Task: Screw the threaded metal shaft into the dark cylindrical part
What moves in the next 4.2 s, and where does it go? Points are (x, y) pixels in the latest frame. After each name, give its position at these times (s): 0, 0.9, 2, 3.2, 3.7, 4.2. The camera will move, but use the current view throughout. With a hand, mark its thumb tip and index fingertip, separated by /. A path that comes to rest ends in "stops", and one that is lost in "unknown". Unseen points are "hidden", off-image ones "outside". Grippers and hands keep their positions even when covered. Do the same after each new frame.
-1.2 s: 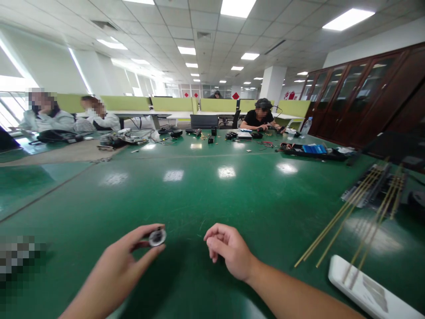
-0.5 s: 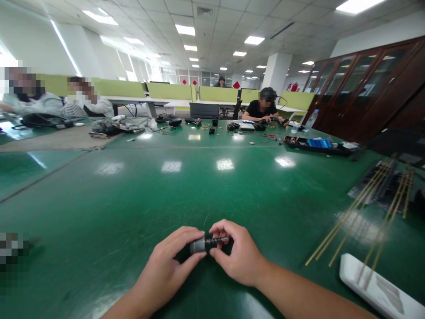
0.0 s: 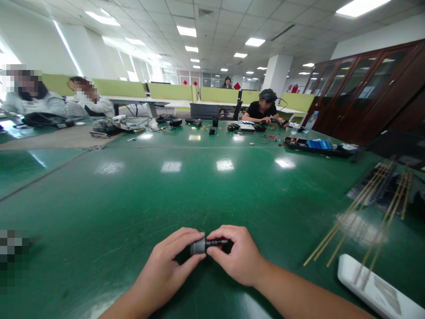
dark cylindrical part with metal shaft: (206, 245) (205, 245) (204, 243) (201, 237) stops
left hand: (200, 253)/(205, 237) (198, 253)/(203, 237) (195, 251)/(200, 234) (192, 246)/(196, 230) (190, 244)/(195, 229) (190, 243)/(195, 229)
right hand: (211, 251)/(207, 244) (211, 249)/(208, 245) (214, 245)/(211, 242) (217, 239)/(216, 237) stops

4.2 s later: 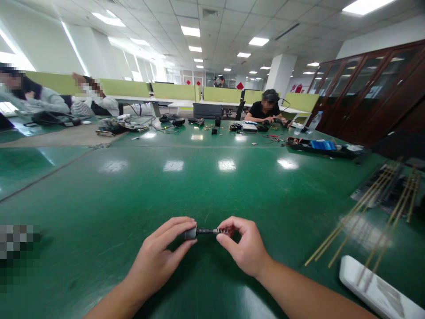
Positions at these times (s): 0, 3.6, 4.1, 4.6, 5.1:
dark cylindrical part with metal shaft: hidden hidden hidden (174, 228) (206, 234)
right hand: (220, 235)/(219, 233) (225, 216)/(209, 240) (224, 218)/(209, 242) (225, 225)/(218, 224) (219, 245)/(215, 223)

